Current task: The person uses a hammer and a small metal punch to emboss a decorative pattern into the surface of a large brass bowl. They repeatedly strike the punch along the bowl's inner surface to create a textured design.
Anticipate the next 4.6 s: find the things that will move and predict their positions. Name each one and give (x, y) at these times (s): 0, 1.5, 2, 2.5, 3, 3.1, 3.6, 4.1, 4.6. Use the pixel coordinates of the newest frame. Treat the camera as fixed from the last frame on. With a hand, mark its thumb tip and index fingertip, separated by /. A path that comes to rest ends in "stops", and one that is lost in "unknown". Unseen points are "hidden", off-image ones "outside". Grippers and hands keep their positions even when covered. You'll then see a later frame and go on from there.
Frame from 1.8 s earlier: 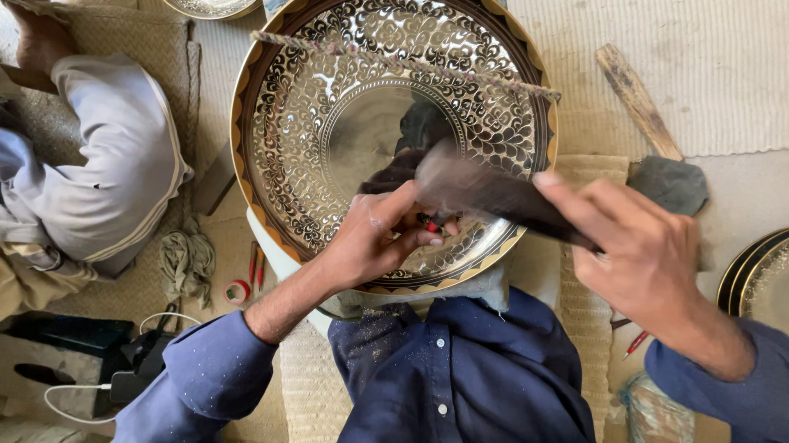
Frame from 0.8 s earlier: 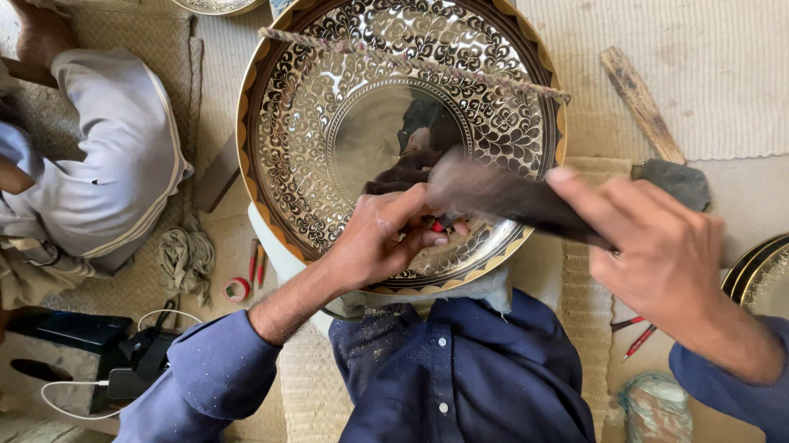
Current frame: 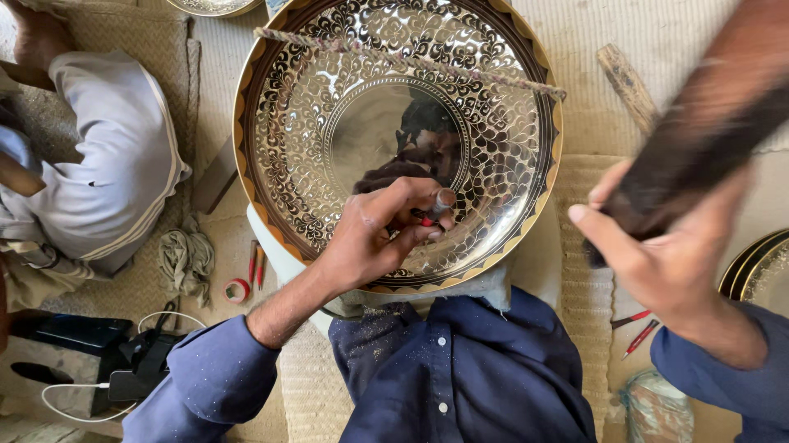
dark wooden mallet stick: (697, 135) (544, 188) (629, 231) (569, 206) (550, 207) (526, 162) (551, 209) (531, 167) (554, 209)
small metal punch with red band: (435, 210) (437, 212) (391, 203) (406, 217) (405, 220) (406, 214) (413, 221) (415, 215) (412, 227)
left hand: (428, 226)/(440, 192) (429, 227)/(445, 186) (408, 224)/(392, 187) (410, 237)/(403, 199) (411, 236)/(407, 199) (410, 236)/(406, 197) (415, 236)/(412, 204) (418, 238)/(415, 200) (418, 240)/(419, 204)
right hand: (577, 208)/(644, 131) (588, 223)/(573, 152) (555, 246)/(617, 215) (557, 252)/(611, 192) (584, 227)/(530, 185) (568, 228)/(563, 130) (585, 223)/(517, 172) (572, 236)/(557, 134) (600, 219)/(522, 174)

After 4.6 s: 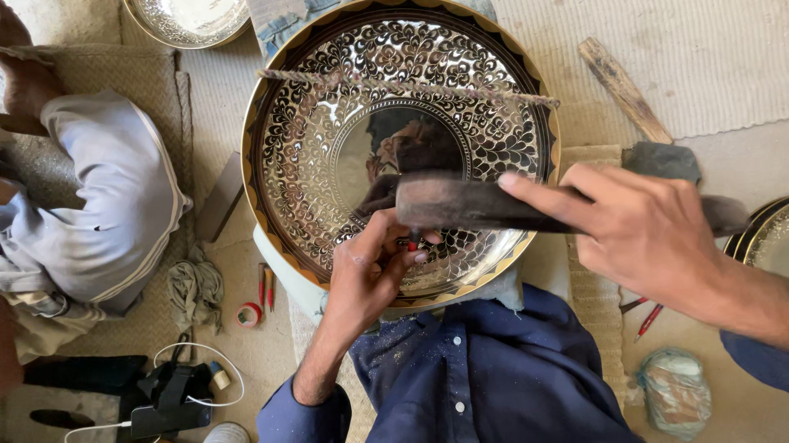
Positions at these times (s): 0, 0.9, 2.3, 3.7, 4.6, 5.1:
dark wooden mallet stick: (549, 207) (547, 208) (523, 155) (517, 193) (522, 174) (534, 169)
small metal punch with red band: (413, 240) (408, 236) (409, 223) (385, 229) (386, 220) (390, 219)
left hand: (420, 252)/(417, 218) (417, 251)/(410, 216) (417, 239)/(411, 209) (399, 234)/(390, 207) (405, 234)/(379, 208) (408, 231)/(388, 203)
right hand: (594, 211)/(514, 177) (584, 208)/(520, 182) (562, 219)/(553, 125) (551, 226)/(543, 160) (561, 208)/(569, 141) (574, 171)/(484, 141)

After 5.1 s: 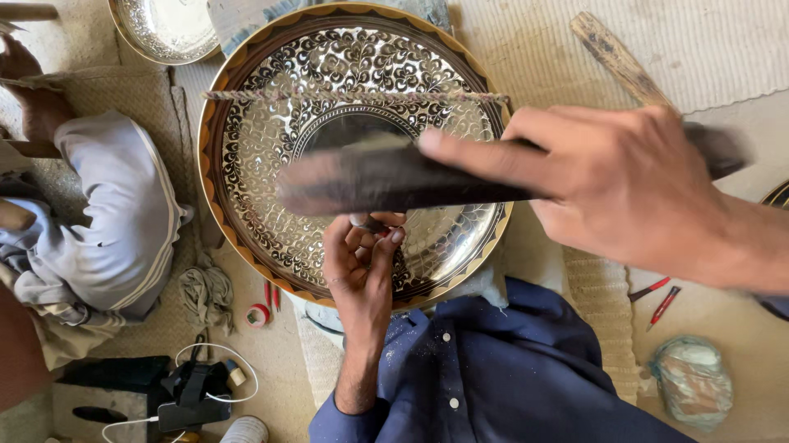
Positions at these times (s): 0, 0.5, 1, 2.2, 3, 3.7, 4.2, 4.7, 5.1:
dark wooden mallet stick: (499, 170) (469, 154) (512, 162) (503, 172) (639, 268) (590, 258) (609, 237) (578, 249) (584, 249)
small metal punch with red band: (371, 224) (376, 223) (378, 226) (357, 248) (448, 265) (454, 269) stops
left hand: (391, 235)/(367, 209) (394, 236)/(369, 209) (394, 236)/(375, 213) (385, 230)/(350, 213) (433, 287)/(470, 246) (437, 293)/(478, 257) (434, 288)/(477, 256) (434, 286)/(476, 260) (437, 285)/(477, 253)
right hand: (546, 169)/(440, 146) (517, 171)/(420, 126) (549, 164)/(424, 144) (553, 180)/(454, 137) (569, 304)/(591, 297) (590, 296)/(613, 250) (589, 289)/(614, 223) (605, 280)/(595, 226) (615, 274)/(609, 218)

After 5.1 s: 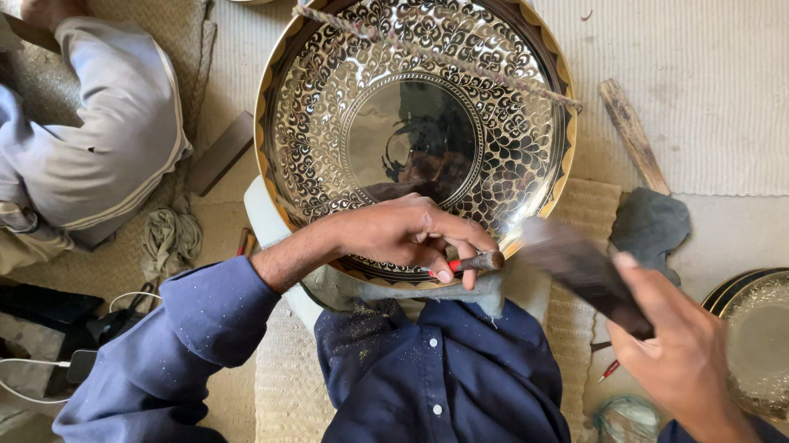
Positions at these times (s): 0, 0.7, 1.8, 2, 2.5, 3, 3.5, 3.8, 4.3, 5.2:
dark wooden mallet stick: (589, 279) (655, 287) (583, 272) (584, 271) (619, 259) (592, 271) (584, 271) (582, 266) (597, 233) (589, 204)
small metal punch with red band: (475, 262) (467, 231) (479, 255) (479, 256) (479, 258) (479, 258) (480, 257) (482, 250) (473, 231) (472, 229)
left hand: (449, 277)/(502, 252) (455, 256)/(485, 225) (454, 276)/(506, 239) (454, 275)/(507, 241) (455, 277)/(508, 242) (448, 269)/(509, 242) (447, 268)/(509, 243) (461, 267)/(509, 231) (464, 259)/(495, 206) (465, 257)/(495, 206)
right hand: (609, 311)/(624, 253) (558, 294)/(605, 273) (581, 310)/(613, 254) (587, 308)/(615, 249) (601, 310)/(618, 253) (611, 310)/(634, 245) (614, 304)/(627, 248) (596, 300)/(618, 253) (547, 280)/(606, 233) (587, 264)/(618, 190)

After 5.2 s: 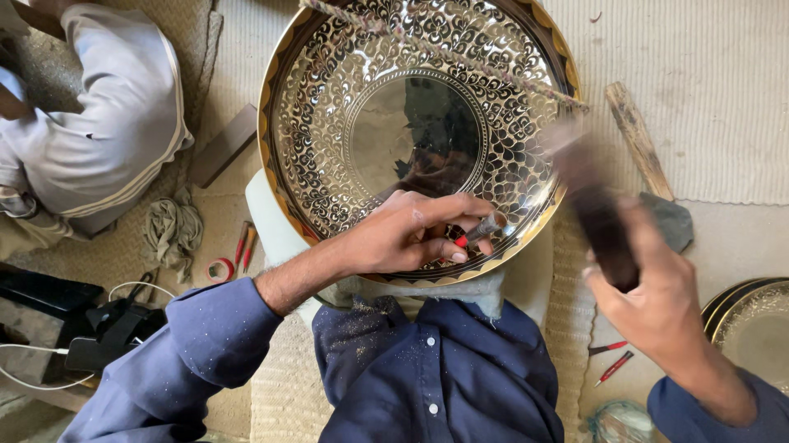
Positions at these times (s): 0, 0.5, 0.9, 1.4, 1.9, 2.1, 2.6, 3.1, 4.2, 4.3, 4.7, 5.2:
dark wooden mallet stick: (594, 209) (571, 222) (576, 227) (585, 226) (600, 213) (700, 233) (551, 227) (607, 204) (705, 187) (565, 224) (710, 267) (577, 227)
right hand: (590, 269)/(624, 196) (603, 271)/(618, 203) (616, 268)/(619, 207) (614, 277)/(625, 209) (610, 255)/(655, 197) (605, 256)/(668, 221) (613, 268)/(586, 206) (598, 271)/(625, 192) (618, 257)/(708, 177) (611, 265)/(597, 213) (629, 258)/(697, 234) (590, 266)/(621, 207)

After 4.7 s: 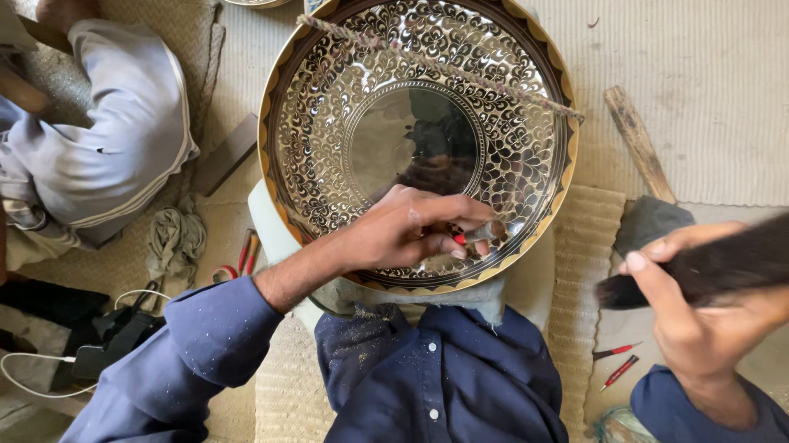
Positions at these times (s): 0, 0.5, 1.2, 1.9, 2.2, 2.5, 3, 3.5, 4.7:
dark wooden mallet stick: (709, 268) (576, 229) (625, 203) (581, 229) (684, 199) (577, 220) (625, 211) (559, 229) (693, 199)
small metal punch with red band: (477, 234) (479, 232) (480, 231) (480, 233) (480, 223) (477, 212) (483, 228) (478, 231) (486, 223)
left hand: (465, 254)/(496, 215) (467, 256)/(496, 213) (465, 256)/(496, 214) (465, 255)/(498, 212) (461, 245)/(492, 204) (462, 241)/(481, 191) (467, 253)/(496, 214) (467, 254)/(502, 220) (472, 244)/(505, 204)
right hand: (628, 260)/(696, 235) (590, 268)/(619, 208) (606, 259)/(652, 185) (634, 267)/(615, 199) (620, 261)/(673, 194) (625, 263)/(619, 209) (588, 261)/(638, 199) (615, 264)/(594, 204) (612, 249)/(658, 203)

